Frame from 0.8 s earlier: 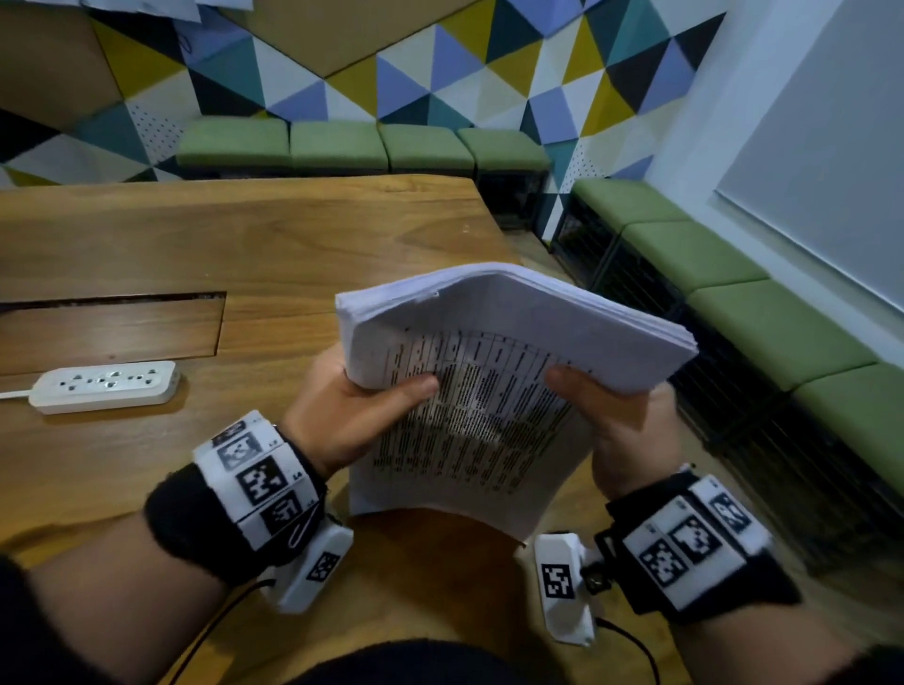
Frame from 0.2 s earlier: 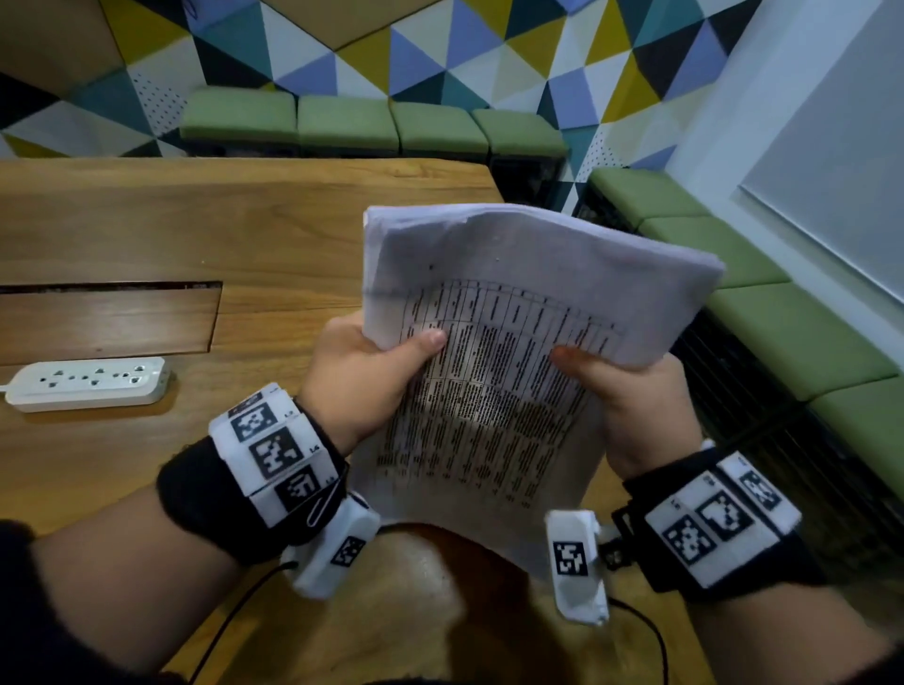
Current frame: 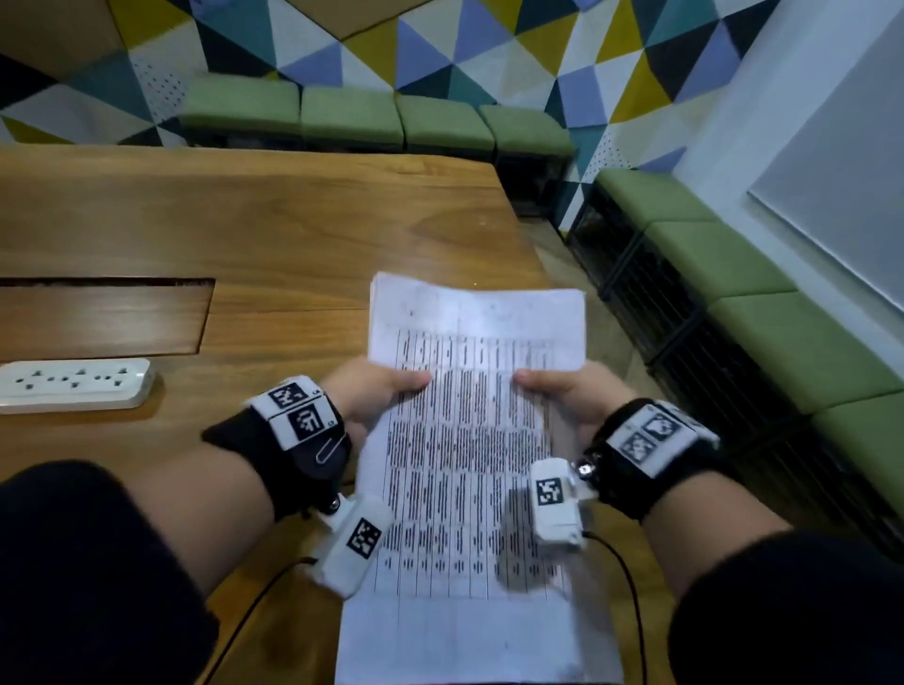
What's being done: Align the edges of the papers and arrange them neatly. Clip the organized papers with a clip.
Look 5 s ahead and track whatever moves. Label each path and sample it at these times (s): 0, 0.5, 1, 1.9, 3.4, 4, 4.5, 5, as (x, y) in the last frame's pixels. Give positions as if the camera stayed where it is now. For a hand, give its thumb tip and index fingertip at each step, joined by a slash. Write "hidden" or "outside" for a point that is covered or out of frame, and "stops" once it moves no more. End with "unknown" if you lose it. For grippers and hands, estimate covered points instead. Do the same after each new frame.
stack of printed white papers: (473, 459) (439, 473) (435, 476) (475, 522) (474, 557) (471, 538) (445, 487) (384, 408)
black binder clip: hidden (504, 334) (503, 323) (508, 321) (489, 360) (474, 333) (369, 326) (323, 287)
left hand: (449, 381)/(416, 393) (405, 416)/(377, 432) (405, 415)/(395, 424) (446, 454)/(431, 455) (484, 469)/(456, 469) (451, 454)/(436, 456) (400, 415)/(393, 422) (337, 474)/(330, 457)
right hand: (503, 380)/(509, 379) (509, 327)/(525, 332) (505, 316)/(511, 320) (510, 341)/(512, 290) (479, 407)/(483, 371) (569, 434)/(615, 409) (522, 519)/(523, 499) (457, 485)/(451, 477)

